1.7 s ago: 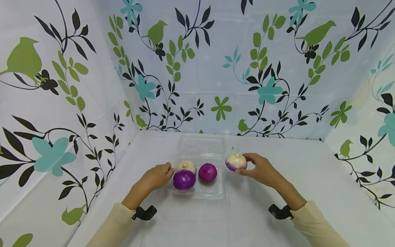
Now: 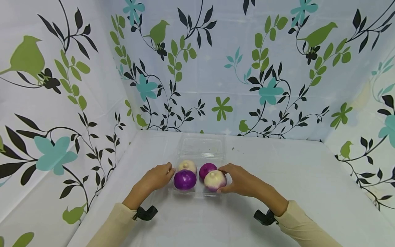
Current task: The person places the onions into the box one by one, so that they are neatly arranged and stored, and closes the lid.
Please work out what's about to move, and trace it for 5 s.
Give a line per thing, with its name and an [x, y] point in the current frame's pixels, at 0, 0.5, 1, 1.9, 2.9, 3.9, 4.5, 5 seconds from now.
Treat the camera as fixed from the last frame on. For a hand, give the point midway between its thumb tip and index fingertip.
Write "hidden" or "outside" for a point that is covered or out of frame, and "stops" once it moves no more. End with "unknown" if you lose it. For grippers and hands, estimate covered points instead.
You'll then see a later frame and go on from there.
left hand: [170, 172] [170, 173] [170, 172] [169, 150] [175, 146] [171, 144] [168, 144] [167, 154]
right hand: [215, 181] [212, 182] [216, 179] [228, 149] [222, 146] [226, 143] [230, 146] [230, 163]

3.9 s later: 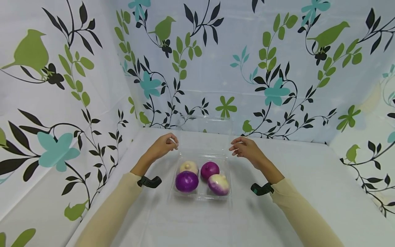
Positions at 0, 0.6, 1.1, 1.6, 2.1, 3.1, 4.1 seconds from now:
clear plastic box with hinged lid: [203, 166] [203, 170] [203, 174] [203, 178] stops
left hand: [174, 143] [171, 143] [170, 153] [168, 172] [169, 181] [171, 185] [171, 186]
right hand: [230, 143] [234, 147] [234, 164] [232, 186] [232, 193] [230, 203] [231, 202]

